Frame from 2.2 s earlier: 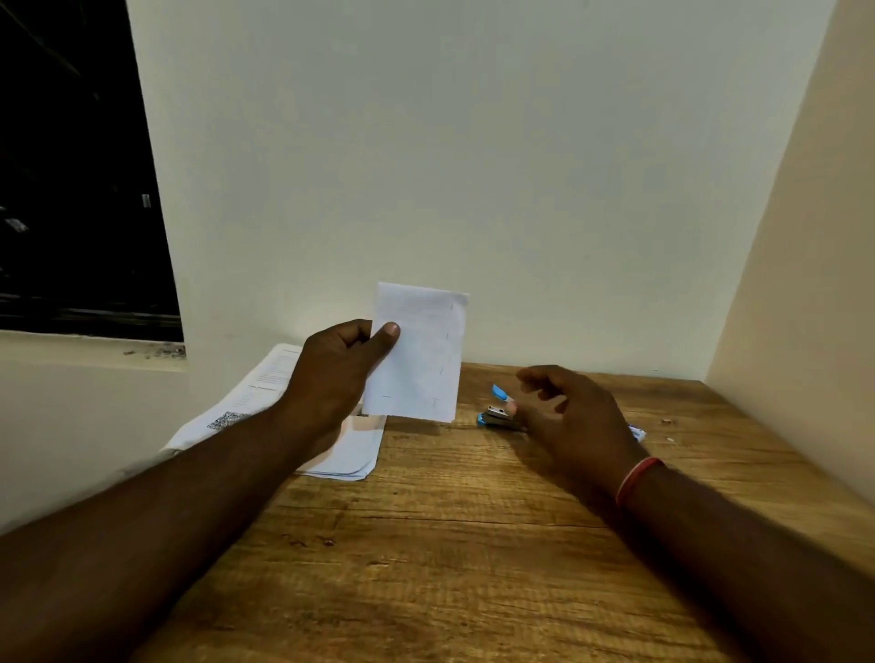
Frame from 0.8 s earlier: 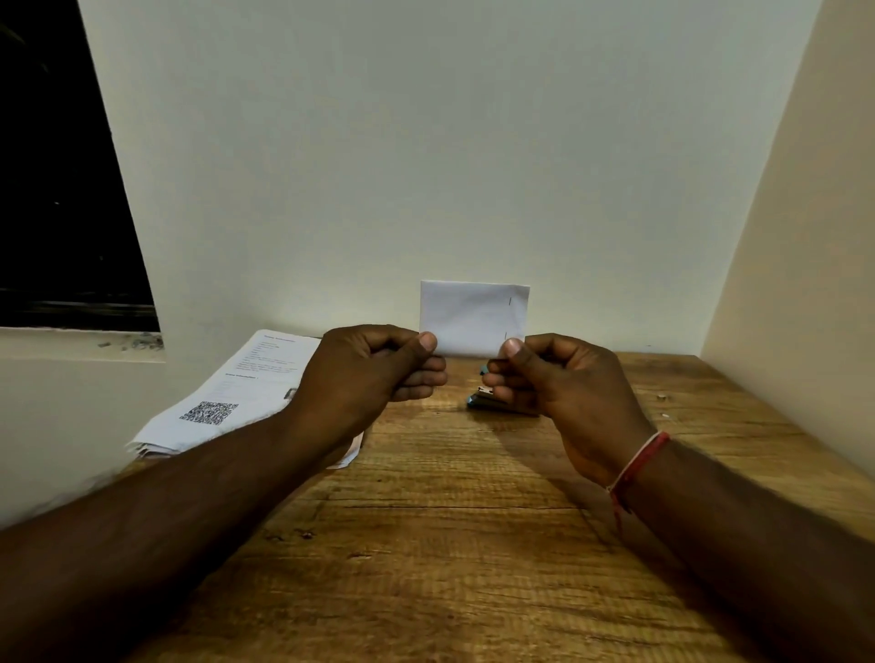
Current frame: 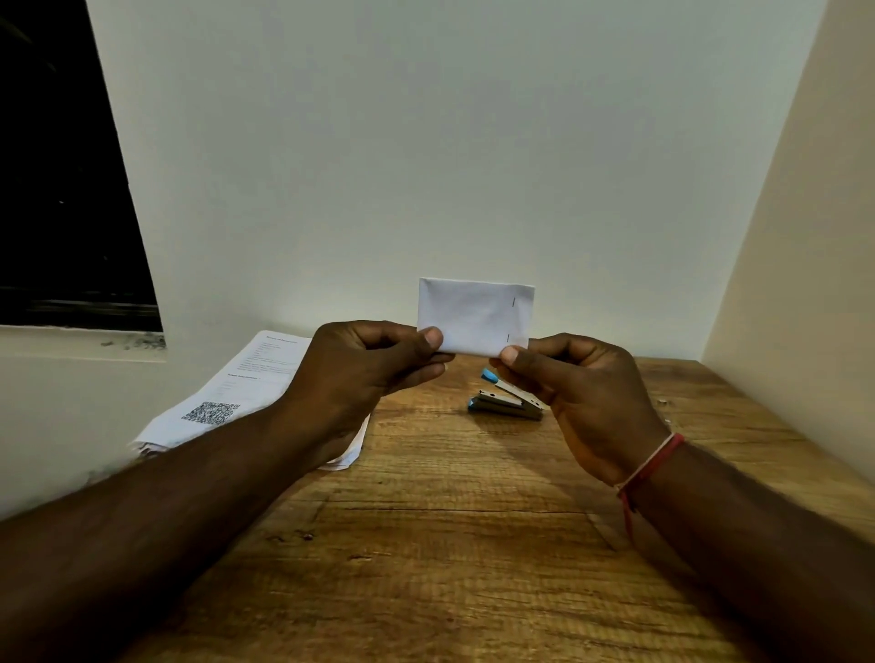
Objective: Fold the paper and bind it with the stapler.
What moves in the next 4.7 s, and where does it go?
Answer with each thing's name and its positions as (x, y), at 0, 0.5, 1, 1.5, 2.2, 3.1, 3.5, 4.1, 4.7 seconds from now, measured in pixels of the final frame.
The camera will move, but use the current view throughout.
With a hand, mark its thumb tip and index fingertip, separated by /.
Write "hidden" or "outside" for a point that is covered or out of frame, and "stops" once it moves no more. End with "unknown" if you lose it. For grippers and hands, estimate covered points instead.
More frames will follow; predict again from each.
folded white paper: (474, 317) (475, 346) (483, 398) (475, 390) (461, 400) (456, 404) (458, 404) (461, 407) (474, 410)
left hand: (428, 340)/(433, 348) (436, 364)/(434, 361) (456, 375)/(445, 380) (454, 362)/(459, 357) (458, 376)/(460, 365) (456, 374)/(452, 365) (455, 372)/(452, 360) (454, 371)/(453, 363) (465, 376)/(457, 366)
right hand: (513, 360)/(516, 360) (493, 377)/(521, 303) (503, 363)/(492, 359) (498, 365)/(484, 349) (494, 370)/(490, 356) (491, 380)/(491, 361) (492, 376)/(490, 361) (495, 373)/(493, 364) (494, 374)/(494, 371)

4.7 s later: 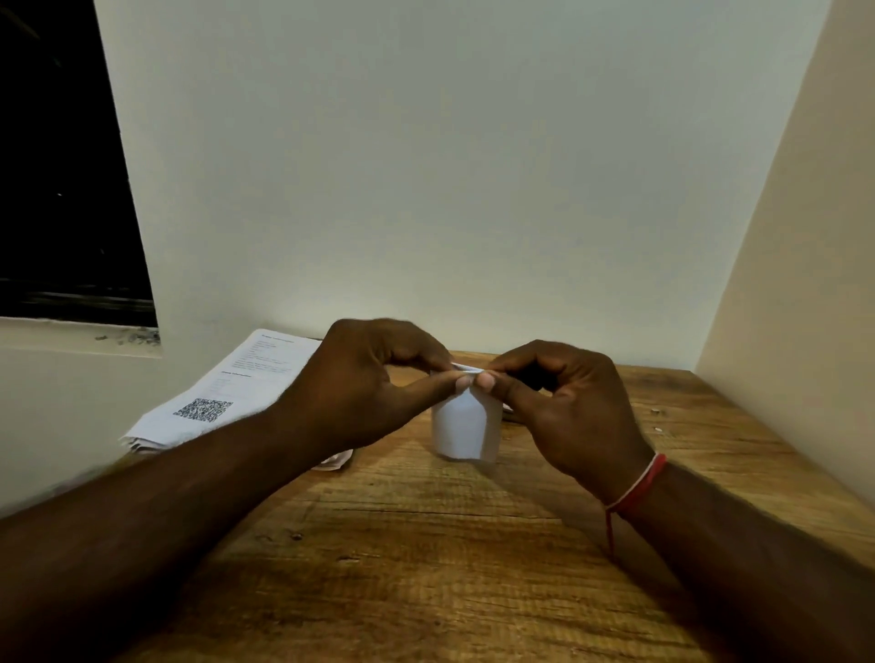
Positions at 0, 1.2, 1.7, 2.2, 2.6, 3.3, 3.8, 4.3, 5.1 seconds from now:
folded white paper: (466, 414) (472, 421) (514, 363) (472, 403) (439, 364) (413, 363) (421, 357) (415, 351) (425, 368)
small blue and metal stapler: (510, 414) (510, 414) (510, 414) (510, 414) (510, 414) (515, 386) (512, 393) (515, 397) (488, 411)
left hand: (459, 381)/(451, 370) (468, 374)/(456, 336) (451, 431)/(451, 398) (457, 413)/(465, 330) (425, 355)/(440, 336) (414, 359)/(416, 339) (416, 350)/(423, 326) (409, 343)/(417, 325) (433, 365)/(430, 341)
right hand: (487, 380)/(487, 377) (477, 376)/(480, 374) (554, 327)/(552, 335) (504, 363)/(495, 361) (506, 386)/(517, 377) (509, 393)/(500, 386) (516, 351)/(477, 376) (492, 384)/(485, 374) (494, 374)/(464, 383)

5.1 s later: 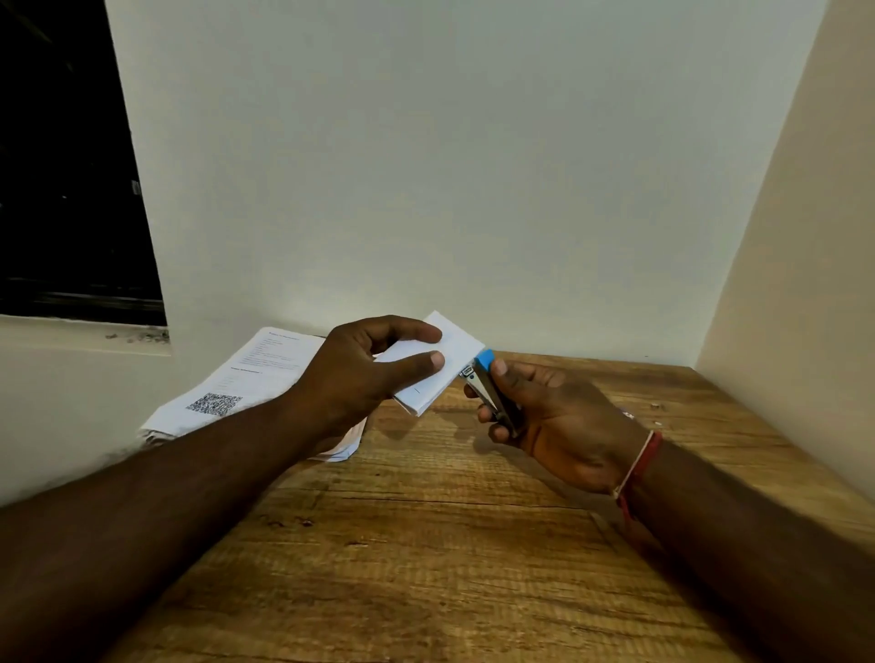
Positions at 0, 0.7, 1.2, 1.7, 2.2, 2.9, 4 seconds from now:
folded white paper: (429, 362) (446, 367) (448, 358) (449, 358) (454, 364) (447, 362) (443, 358)
small blue and metal stapler: (492, 390) (492, 375) (498, 361) (504, 355) (509, 352) (489, 374) (501, 361)
left hand: (437, 359)/(433, 336) (446, 382)/(423, 374) (439, 367)/(413, 369) (440, 367)/(415, 371) (448, 374)/(422, 376) (448, 369)/(426, 364) (438, 362)/(426, 356)
right hand: (497, 367)/(467, 378) (482, 385)/(480, 348) (485, 375)/(485, 338) (491, 370)/(491, 335) (495, 362)/(494, 335) (482, 382)/(477, 362) (496, 365)/(493, 344)

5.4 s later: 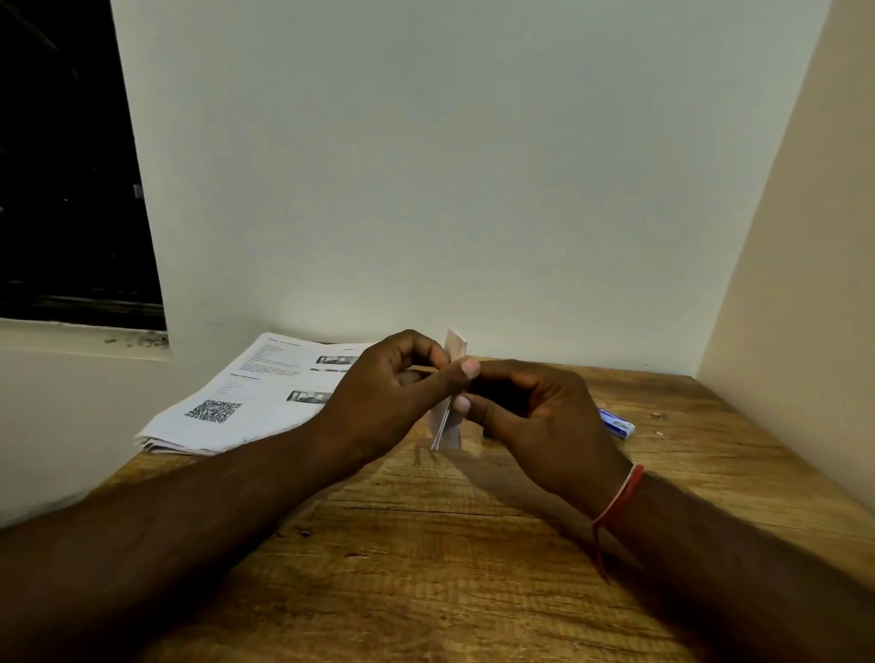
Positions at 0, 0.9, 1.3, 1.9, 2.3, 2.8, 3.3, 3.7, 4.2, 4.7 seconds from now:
folded white paper: (450, 391) (462, 388) (469, 403) (460, 412) (463, 417) (468, 398) (472, 415) (474, 414) (477, 401) (481, 390)
left hand: (473, 358)/(448, 370) (454, 356)/(460, 376) (459, 373)/(465, 386) (446, 365)/(446, 374) (462, 368)/(462, 377) (439, 348)/(455, 368) (446, 359)/(452, 372) (449, 365)/(450, 372) (459, 377)/(451, 397) (465, 387)/(459, 391)
right hand: (465, 403)/(458, 372) (482, 381)/(472, 382) (485, 374)/(475, 387) (474, 383)/(469, 395) (489, 368)/(480, 385) (484, 368)/(495, 338) (489, 377)/(494, 376) (491, 376)/(496, 377) (500, 366)/(502, 365) (508, 360)/(509, 362)

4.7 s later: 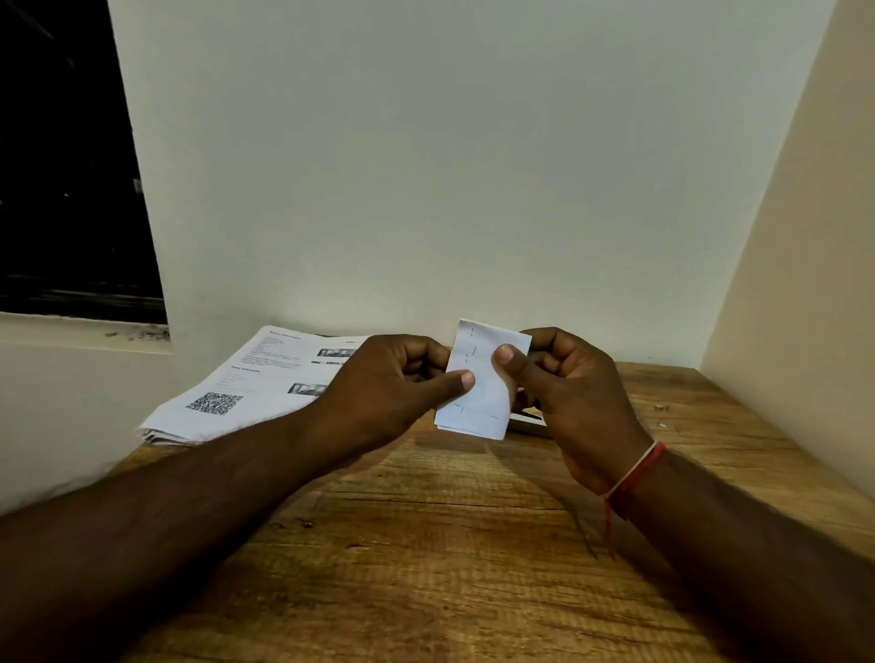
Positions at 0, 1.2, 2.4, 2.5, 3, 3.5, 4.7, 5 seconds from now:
folded white paper: (481, 380) (455, 414) (434, 343) (433, 341) (448, 344) (454, 346) (434, 338) (440, 346)
small blue and metal stapler: (528, 422) (528, 422) (514, 405) (502, 390) (479, 391) (474, 395) (494, 395) (509, 418)
left hand: (466, 377)/(459, 381) (464, 408)/(470, 374) (441, 367)/(422, 349) (439, 363)/(421, 341) (446, 367)/(435, 342) (446, 357)/(441, 345) (426, 339)/(419, 334) (430, 353)/(418, 333)
right hand: (509, 350)/(511, 351) (512, 390)/(495, 381) (510, 416)/(514, 408) (502, 400)/(494, 389) (481, 398)/(467, 384) (481, 400)/(472, 386) (494, 406)/(493, 401) (504, 426)/(504, 408)

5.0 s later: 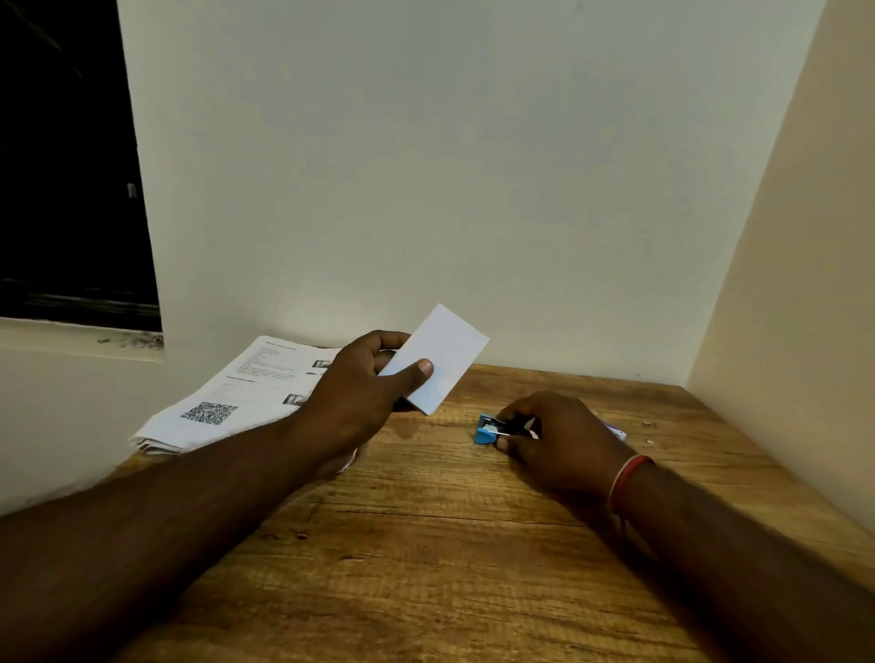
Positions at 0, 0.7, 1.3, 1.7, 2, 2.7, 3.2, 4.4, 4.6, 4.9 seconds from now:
folded white paper: (435, 358) (463, 379) (464, 371) (460, 371) (460, 370) (463, 387) (464, 384) (477, 409) (478, 404) (474, 382)
left hand: (425, 365)/(413, 345) (441, 376)/(449, 375) (459, 379)/(449, 380) (464, 379)/(454, 393) (457, 383)/(456, 388) (458, 380)/(458, 393) (456, 381)/(457, 390) (472, 386)/(469, 407) (473, 384)/(467, 411) (444, 365)/(452, 390)
right hand: (496, 439)/(496, 421) (459, 414)/(460, 390) (476, 404)/(471, 395) (473, 395)/(468, 399) (479, 393)/(474, 398) (468, 391)/(468, 404) (477, 386)/(473, 400) (490, 373)/(491, 409) (493, 371)/(488, 404) (496, 362)/(497, 364)

